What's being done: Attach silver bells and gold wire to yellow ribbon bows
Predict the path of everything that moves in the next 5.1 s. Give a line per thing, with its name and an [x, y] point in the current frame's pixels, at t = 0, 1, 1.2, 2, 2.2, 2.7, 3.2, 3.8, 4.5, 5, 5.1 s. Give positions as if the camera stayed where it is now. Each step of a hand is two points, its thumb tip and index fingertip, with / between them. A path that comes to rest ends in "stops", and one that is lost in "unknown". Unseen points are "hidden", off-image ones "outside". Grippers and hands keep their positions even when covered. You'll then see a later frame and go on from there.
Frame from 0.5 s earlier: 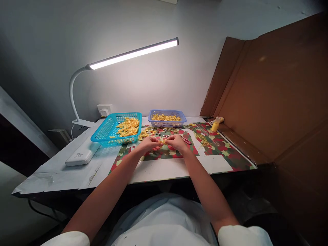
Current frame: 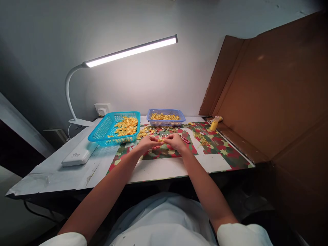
thin gold wire: hidden hidden [164, 139] [162, 139] [161, 137] [163, 137] [165, 135] [161, 143] [170, 133] [167, 133] [166, 132]
left hand: [165, 145]/[160, 144] [162, 141]/[158, 142] [162, 141]/[158, 142] [163, 141]/[159, 145] [163, 142]/[157, 146] [164, 142]/[160, 146] [162, 141]/[159, 144] [159, 138]/[157, 143] [162, 143]/[162, 145] [163, 146]/[163, 148] [163, 146]/[162, 148]
right hand: [164, 141]/[164, 143] [165, 140]/[165, 141] [165, 140]/[164, 141] [162, 139]/[162, 138] [161, 140]/[159, 141] [163, 138]/[162, 142] [169, 131]/[166, 135] [161, 145]/[163, 148] [174, 124]/[175, 126] [168, 121]/[171, 122] [165, 121]/[169, 122]

